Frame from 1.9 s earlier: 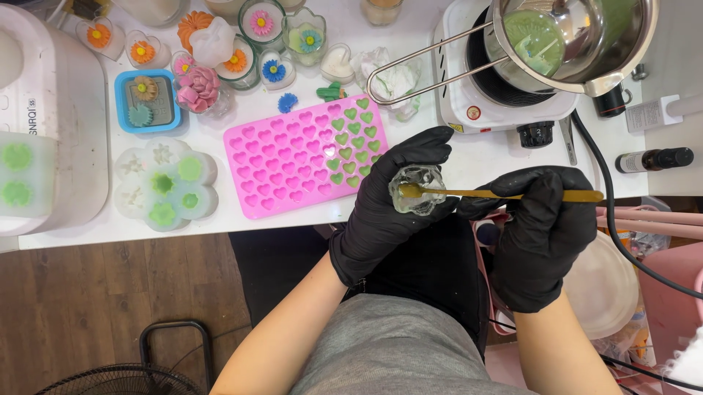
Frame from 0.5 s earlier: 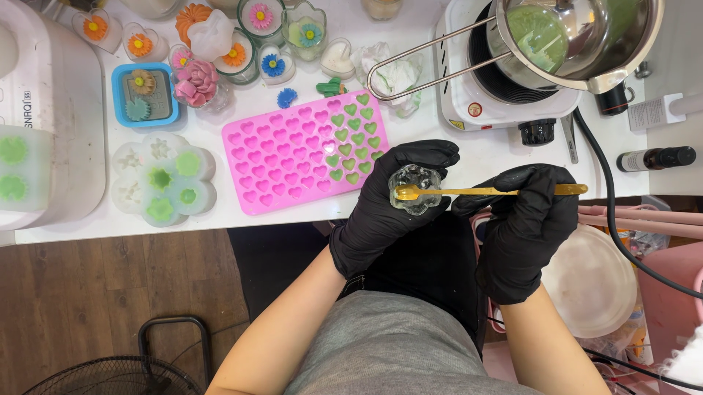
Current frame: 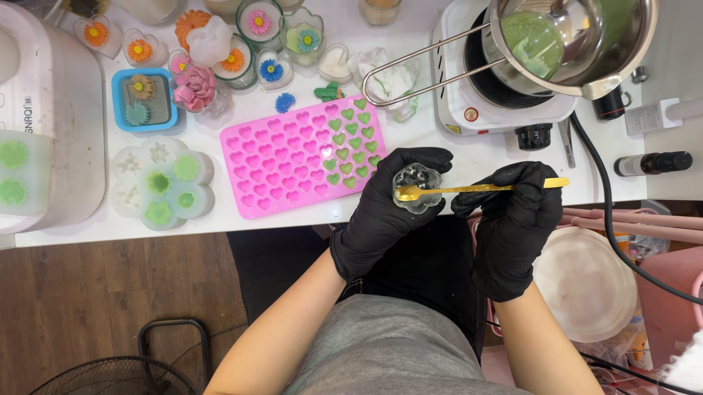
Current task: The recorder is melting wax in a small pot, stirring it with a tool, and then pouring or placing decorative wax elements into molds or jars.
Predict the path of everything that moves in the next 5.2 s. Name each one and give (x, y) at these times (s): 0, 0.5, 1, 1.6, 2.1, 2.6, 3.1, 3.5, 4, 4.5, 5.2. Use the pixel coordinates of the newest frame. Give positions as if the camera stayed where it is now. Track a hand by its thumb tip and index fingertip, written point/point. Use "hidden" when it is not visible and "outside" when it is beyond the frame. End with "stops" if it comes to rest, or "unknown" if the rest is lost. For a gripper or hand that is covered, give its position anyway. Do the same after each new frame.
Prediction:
small scalloped glass cup: (416, 189) (423, 188) (429, 187) (438, 196) (442, 200) (444, 199) (436, 206) (438, 209) (451, 211) (442, 220) (433, 223)
long gold spoon: (483, 189) (474, 188) (476, 187) (488, 190) (480, 193) (477, 192) (487, 195) (485, 195) (518, 213) (520, 258) (517, 227)
left hand: (444, 205)/(440, 158) (440, 210)/(438, 165) (444, 206)/(440, 161) (454, 216)/(432, 170) (457, 221)/(434, 170) (461, 220)/(440, 171) (431, 221)/(424, 185) (436, 226)/(429, 185) (478, 243)/(479, 190) (472, 251)/(479, 197) (464, 255)/(467, 218)
right hand: (536, 169)/(502, 182) (517, 176)/(495, 185) (519, 174)/(495, 180) (527, 180)/(504, 183) (522, 182)/(502, 184) (515, 186)/(500, 181) (530, 181)/(508, 186) (525, 183)/(501, 186) (575, 203)/(539, 211) (557, 251)/(528, 248) (551, 214)/(521, 223)

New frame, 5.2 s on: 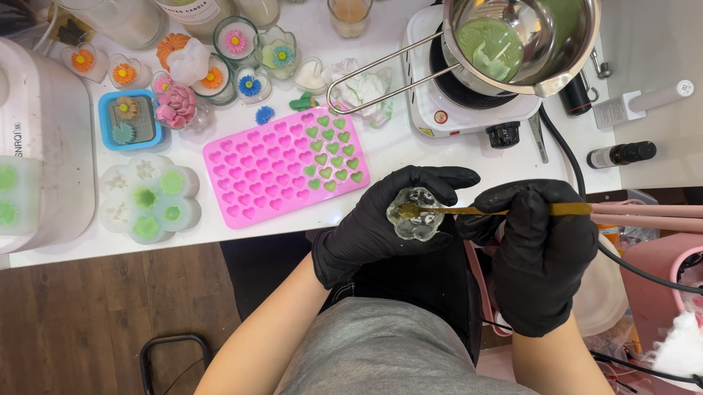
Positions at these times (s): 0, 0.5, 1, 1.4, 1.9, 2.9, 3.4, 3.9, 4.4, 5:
small scalloped glass cup: (415, 214) (415, 219) (418, 221) (416, 206) (425, 193) (426, 183) (428, 193) (429, 221) (428, 224) (421, 219)
long gold spoon: (494, 211) (496, 198) (491, 204) (484, 200) (469, 194) (494, 185) (485, 186) (521, 221) (507, 193) (488, 187)
left hand: (446, 242)/(447, 206) (442, 255)/(445, 211) (443, 252)/(448, 210) (449, 233)/(450, 188) (450, 217)/(441, 173) (444, 206)/(439, 162) (455, 224)/(454, 179) (453, 248)/(469, 201) (448, 263)/(460, 195) (441, 254)/(460, 193)
right hand: (523, 195)/(499, 207) (538, 178)/(519, 185) (537, 182)/(511, 199) (531, 184)/(502, 197) (511, 184)/(489, 186) (538, 178)/(517, 181) (525, 174)/(504, 181) (576, 207)/(545, 208) (554, 158)/(523, 183) (530, 153)/(504, 173)

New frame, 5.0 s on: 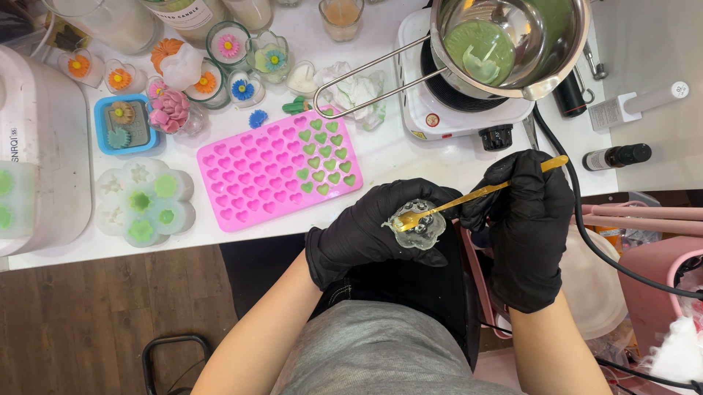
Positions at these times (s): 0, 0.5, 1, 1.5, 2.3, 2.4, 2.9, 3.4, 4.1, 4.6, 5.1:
small scalloped glass cup: (417, 224) (417, 222) (420, 219) (451, 203) hidden hidden hidden outside outside outside outside
long gold spoon: (483, 192) (473, 191) (470, 195) (632, 166) (678, 94) (690, 88) (682, 95) (661, 98) (684, 84) (670, 68) (634, 101)
left hand: (438, 259)/(456, 198) (441, 260)/(446, 206) (444, 255)/(448, 205) (482, 250)/(489, 172) outside outside outside outside (568, 49)/outside (534, 52)/outside outside
right hand: (524, 158)/(500, 178) (516, 162)/(490, 176) (515, 167)/(490, 182) outside/(669, 172) outside outside outside outside/(698, 104) outside outside (667, 121)/(682, 98)

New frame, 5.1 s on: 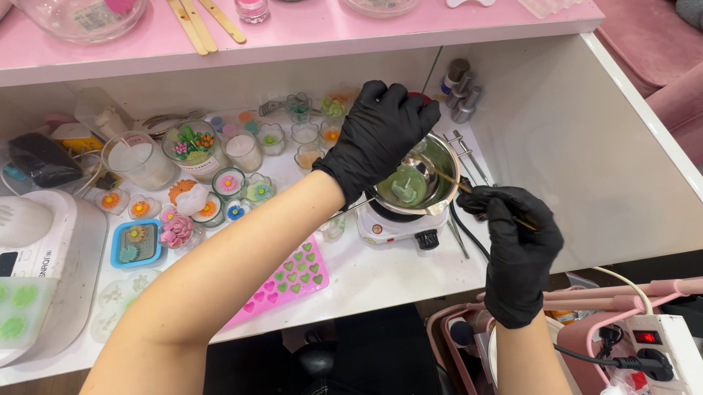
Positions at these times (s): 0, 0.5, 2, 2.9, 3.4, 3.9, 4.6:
small scalloped glass cup: (415, 147) (416, 159) (376, 292) (376, 294) (370, 299) (368, 302) (367, 305)
long gold spoon: (478, 194) (493, 190) (553, 299) (529, 308) hidden hidden (437, 313)
left hand: (406, 125)/(424, 105) (417, 183)/(436, 132) (399, 330)/(400, 265) (405, 323)/(399, 286) (398, 335)/(395, 289) (393, 336)/(397, 282) (394, 340)/(391, 294)
right hand: (498, 203)/(499, 191) (509, 193)/(504, 183) (626, 319)/(618, 314) (609, 361)/(606, 340) unknown

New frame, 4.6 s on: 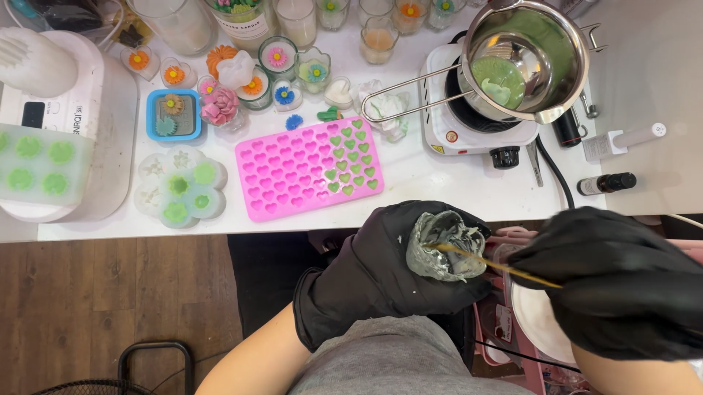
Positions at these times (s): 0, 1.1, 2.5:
small scalloped glass cup: (446, 246) (442, 238) (448, 221)
left hand: (481, 295)/(477, 239) (474, 288)/(468, 229) (481, 250)/(448, 190)
right hand: (566, 301)/(545, 287) (552, 283)/(542, 265) unknown

